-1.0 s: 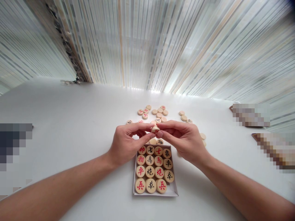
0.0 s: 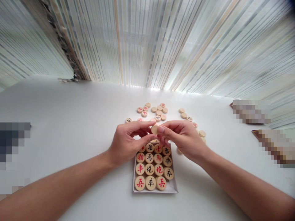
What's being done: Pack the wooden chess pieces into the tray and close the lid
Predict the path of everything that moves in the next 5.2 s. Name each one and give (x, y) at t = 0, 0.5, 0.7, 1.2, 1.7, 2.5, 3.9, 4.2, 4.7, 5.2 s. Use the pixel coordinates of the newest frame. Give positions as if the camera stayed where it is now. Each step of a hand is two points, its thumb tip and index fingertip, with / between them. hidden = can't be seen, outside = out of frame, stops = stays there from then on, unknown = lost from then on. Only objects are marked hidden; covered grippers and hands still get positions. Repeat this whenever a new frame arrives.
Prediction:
round wooden chess piece with red 兵 character: (155, 130) (157, 134) (157, 134) (157, 133) (158, 135) (156, 130) (178, 153) (180, 180) (173, 185) (171, 184)
left hand: (157, 137)/(157, 122) (157, 140)/(160, 129) (157, 140)/(161, 131) (159, 141)/(161, 129) (158, 141)/(161, 131) (156, 137)/(160, 125) (152, 134)/(157, 134) (152, 135)/(159, 136) stops
right hand: (155, 131)/(155, 138) (150, 145)/(151, 135) (151, 144)/(152, 137) (157, 133)/(153, 137) (155, 139)/(156, 139) (156, 140)/(152, 128) (176, 162)/(173, 148) (179, 188)/(177, 176) (175, 193)/(170, 182) (179, 194)/(173, 193)

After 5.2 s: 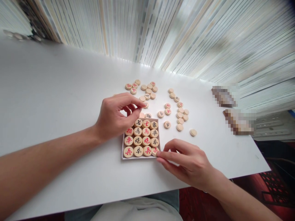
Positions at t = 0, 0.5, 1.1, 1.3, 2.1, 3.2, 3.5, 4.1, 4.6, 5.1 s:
round wooden chess piece with black 卒 character: (160, 114) (160, 114) (160, 114) (160, 114) (160, 114) (163, 114) (166, 110) (145, 105) (148, 108) (147, 107)
left hand: (141, 110)/(146, 110) (140, 109)/(146, 109) (139, 108)/(146, 108) (137, 106)/(144, 107) (136, 105)/(139, 103) (136, 105)/(140, 103) (140, 106)/(144, 106) (144, 106)/(146, 106) (145, 109)/(150, 107) (143, 108)/(151, 102)
right hand: (162, 157)/(157, 157) (160, 158)/(156, 156) (174, 120)/(169, 120) (180, 92)/(177, 98) (173, 108)/(171, 111) (161, 117)/(162, 115) (161, 114)/(162, 111) (140, 110)/(146, 111) (145, 110)/(146, 112) (149, 104)/(146, 109)

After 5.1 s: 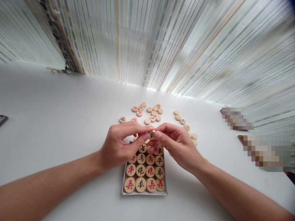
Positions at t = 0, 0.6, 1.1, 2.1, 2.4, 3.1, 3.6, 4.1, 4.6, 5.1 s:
round wooden chess piece with black 卒 character: (153, 135) (154, 133) (154, 140) (157, 140) (158, 139) (154, 139) (155, 139) (154, 137) stops
left hand: (148, 135)/(156, 131) (148, 139)/(158, 129) (153, 146)/(158, 136) (152, 143)/(163, 137) (151, 143)/(163, 136) (150, 142)/(160, 136) (148, 141)/(159, 136) (148, 141)/(156, 133) (148, 141)/(156, 135) (150, 139)/(154, 134)
right hand: (154, 134)/(152, 137) (149, 148)/(151, 134) (151, 140)/(155, 144) (148, 151)/(155, 142) (151, 151)/(155, 143) (153, 154)/(151, 141) (151, 148)/(149, 140) (154, 147)/(152, 133) (153, 144)/(151, 135) (155, 143)/(154, 132)

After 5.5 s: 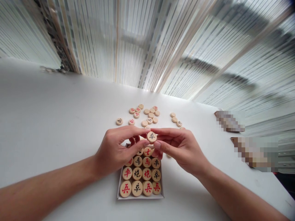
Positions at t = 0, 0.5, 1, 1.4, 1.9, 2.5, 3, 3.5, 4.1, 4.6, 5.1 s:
round wooden chess piece with black 卒 character: (152, 137) (152, 138) (152, 138) (152, 140) (154, 146) (153, 144) (153, 146) (151, 145) (153, 142) (153, 145) (160, 155)
left hand: (147, 141)/(152, 133) (149, 144)/(154, 135) (147, 142)/(155, 136) (147, 144)/(154, 135) (151, 149)/(158, 144) (150, 148)/(156, 141) (150, 150)/(156, 142) (148, 148)/(155, 140) (147, 143)/(154, 140) (148, 144)/(153, 144) (143, 143)/(153, 147)
right hand: (153, 148)/(149, 132) (151, 149)/(152, 135) (151, 147)/(152, 139) (153, 141)/(151, 149) (143, 156)/(151, 150) (150, 149)/(153, 151) (152, 155)/(154, 152) (151, 153)/(146, 148) (151, 153)/(149, 138) (150, 158)/(149, 142) (158, 166)/(158, 152)

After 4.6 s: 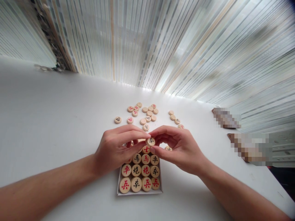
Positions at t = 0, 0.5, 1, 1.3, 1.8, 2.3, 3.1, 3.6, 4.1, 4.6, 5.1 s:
round wooden chess piece with black 卒 character: (151, 142) (158, 151) (162, 184) (159, 185) (157, 184) stops
printed Chinese chess box lid: (226, 118) (226, 118) (226, 118) (226, 118) (226, 118) (226, 118) (226, 118) (226, 118) (226, 118) (226, 118) (215, 119)
left hand: (146, 141)/(151, 140) (141, 140)/(151, 143) (141, 141)/(151, 143) (141, 140)/(151, 143) (141, 140)/(151, 143) (140, 140)/(151, 143) (131, 121)/(138, 120) (130, 120)/(135, 119) (129, 122)/(136, 123) (131, 125)/(136, 124) (135, 128)/(140, 130)
right hand: (148, 154)/(147, 139) (155, 162)/(156, 148) (162, 193)/(162, 185) (160, 193)/(158, 185) (161, 192)/(157, 190) (162, 188)/(157, 188) (176, 135)/(175, 139) (175, 142)/(173, 146) (174, 138)/(171, 142) (216, 119)/(216, 118) (206, 124)/(207, 124)

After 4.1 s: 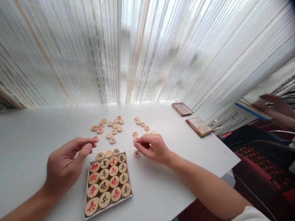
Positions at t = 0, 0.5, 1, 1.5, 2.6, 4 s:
printed Chinese chess box lid: (182, 109) (182, 109) (176, 113) (171, 108) (122, 140) (112, 173)
left hand: (91, 144)/(97, 142) (93, 146)/(98, 143) (94, 148)/(100, 148) (94, 148)/(101, 147) (100, 148)/(105, 147) (97, 203)/(87, 159)
right hand: (137, 143)/(137, 147) (175, 113)/(176, 112) (170, 119)/(172, 119) (169, 112)/(174, 107) (140, 137)/(138, 129) (126, 170)/(127, 146)

